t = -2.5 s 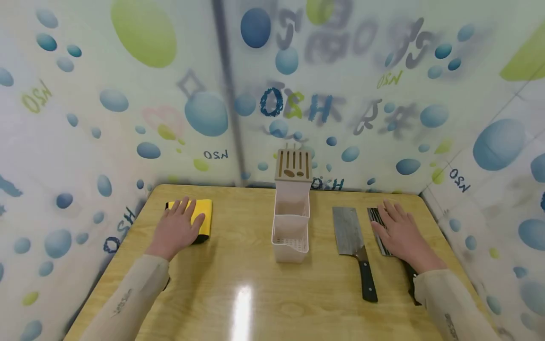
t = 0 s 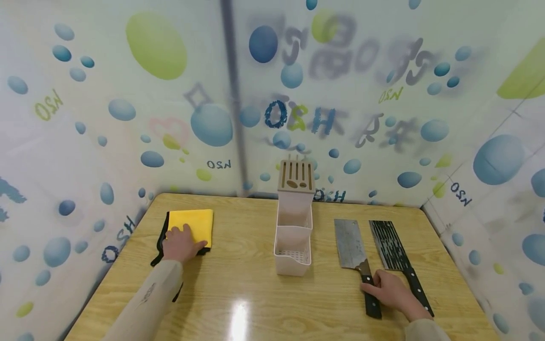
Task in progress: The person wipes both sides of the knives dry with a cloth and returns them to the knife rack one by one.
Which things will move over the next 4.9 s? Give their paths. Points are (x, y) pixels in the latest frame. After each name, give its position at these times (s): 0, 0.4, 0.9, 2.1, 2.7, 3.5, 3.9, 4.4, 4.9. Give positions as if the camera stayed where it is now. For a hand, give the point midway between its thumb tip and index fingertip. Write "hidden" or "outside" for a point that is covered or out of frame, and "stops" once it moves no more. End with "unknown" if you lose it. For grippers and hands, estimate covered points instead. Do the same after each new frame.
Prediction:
yellow cloth with black trim: (189, 225) (190, 226) (191, 227) (194, 230) (195, 231) (197, 222) (207, 214) (216, 205) (231, 192)
silver cleaver with black handle: (353, 255) (354, 255) (353, 256) (346, 245) (345, 239) (349, 225) (350, 215) (347, 202) (325, 192)
left hand: (190, 237) (191, 239) (194, 245) (197, 248) (196, 247) (190, 235) (197, 222) (206, 214) (224, 198)
right hand: (363, 286) (363, 288) (364, 288) (360, 271) (353, 267) (354, 257) (354, 249) (354, 237) (334, 229)

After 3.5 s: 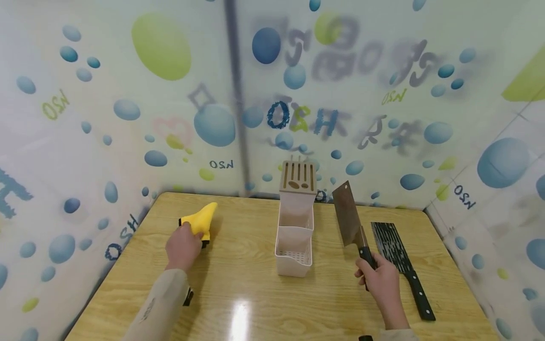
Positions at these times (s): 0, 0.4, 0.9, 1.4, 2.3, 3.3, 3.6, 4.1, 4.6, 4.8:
yellow cloth with black trim: (199, 222) (208, 213) (217, 204) (232, 192) (258, 177) (267, 163) (269, 157) (271, 157) (271, 161) (273, 162)
silver cleaver with black handle: (351, 226) (351, 217) (348, 204) (326, 193) (298, 204) (292, 201) (293, 193) stops
left hand: (191, 234) (199, 222) (208, 213) (226, 198) (252, 189) (261, 169) (264, 162) (266, 162) (269, 167) (270, 170)
right hand: (355, 259) (355, 250) (355, 238) (335, 230) (309, 239) (301, 234) (301, 225) stops

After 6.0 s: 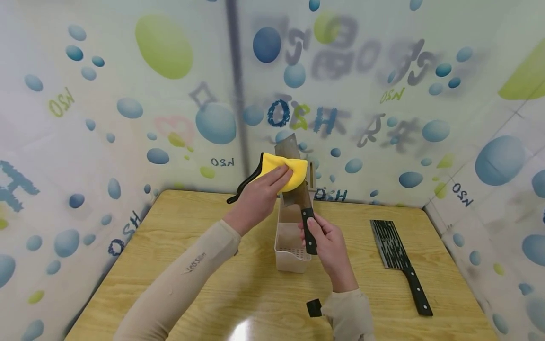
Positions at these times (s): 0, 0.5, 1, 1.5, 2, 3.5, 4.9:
yellow cloth with black trim: (282, 171) (284, 176) (284, 180) (284, 180) (278, 175) (261, 158) (268, 174)
silver cleaver with black handle: (297, 191) (301, 190) (304, 184) (303, 185) (297, 190) (285, 194) (291, 195)
left hand: (280, 180) (283, 185) (284, 190) (283, 189) (277, 183) (261, 165) (268, 181)

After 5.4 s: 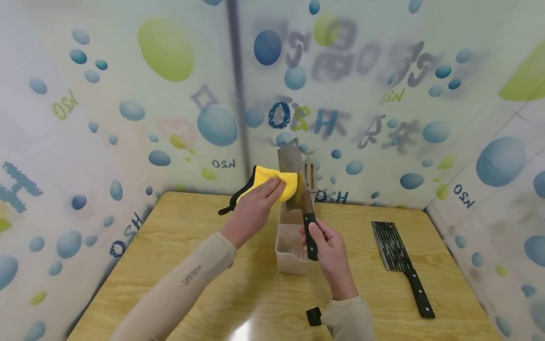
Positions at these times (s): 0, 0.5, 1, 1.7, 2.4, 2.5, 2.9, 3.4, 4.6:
yellow cloth with black trim: (273, 183) (276, 187) (275, 186) (266, 178) (255, 167) (256, 165) (262, 166) (274, 173) (273, 169)
silver cleaver with black handle: (299, 191) (303, 189) (303, 190) (292, 195) (285, 199) (284, 199) (286, 200) stops
left hand: (273, 191) (276, 196) (276, 196) (266, 187) (255, 175) (255, 173) (262, 176) (273, 187) (272, 183)
right hand: (302, 221) (306, 220) (306, 220) (299, 227) (296, 231) (296, 232) (297, 231) (300, 230) (302, 231)

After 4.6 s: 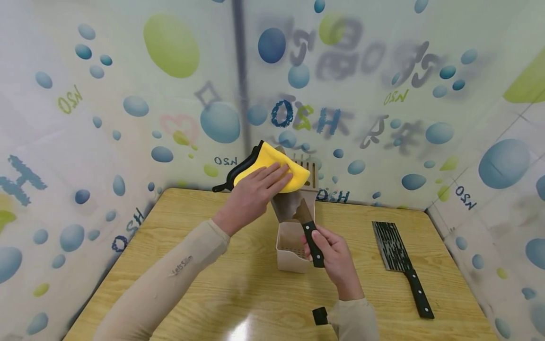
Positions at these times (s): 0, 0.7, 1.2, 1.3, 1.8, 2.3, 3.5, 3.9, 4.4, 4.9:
yellow cloth with black trim: (276, 168) (270, 156) (276, 165) (277, 167) (283, 177) (286, 180) (292, 192) (295, 195) (294, 191) (289, 184)
silver cleaver with black handle: (290, 202) (287, 199) (290, 201) (291, 202) (294, 206) (297, 208) (301, 178) (299, 176) (293, 167) (303, 210)
left hand: (274, 181) (271, 169) (276, 180) (277, 182) (282, 192) (288, 198) (295, 207) (298, 211) (298, 207) (293, 198)
right hand: (304, 230) (305, 232) (305, 231) (306, 232) (307, 229) (308, 230) (315, 224) (311, 225) (306, 227) (306, 227)

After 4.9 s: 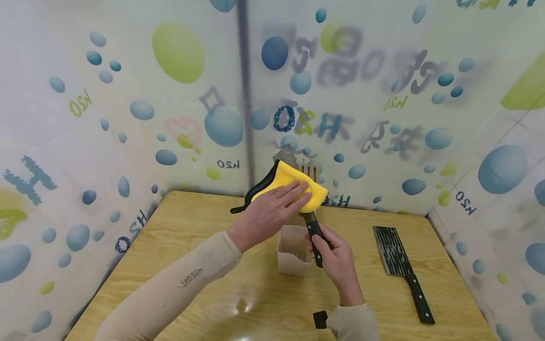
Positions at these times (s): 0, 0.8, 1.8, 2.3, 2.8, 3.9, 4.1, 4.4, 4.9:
yellow cloth with black trim: (290, 187) (278, 168) (263, 160) (276, 174) (282, 182) (285, 192) (287, 195) (292, 202) (293, 199)
silver cleaver with black handle: (304, 212) (299, 202) (300, 199) (303, 202) (307, 205) (305, 184) stops
left hand: (294, 200) (279, 180) (267, 170) (279, 185) (285, 196) (291, 207) (294, 211) (298, 218) (298, 214)

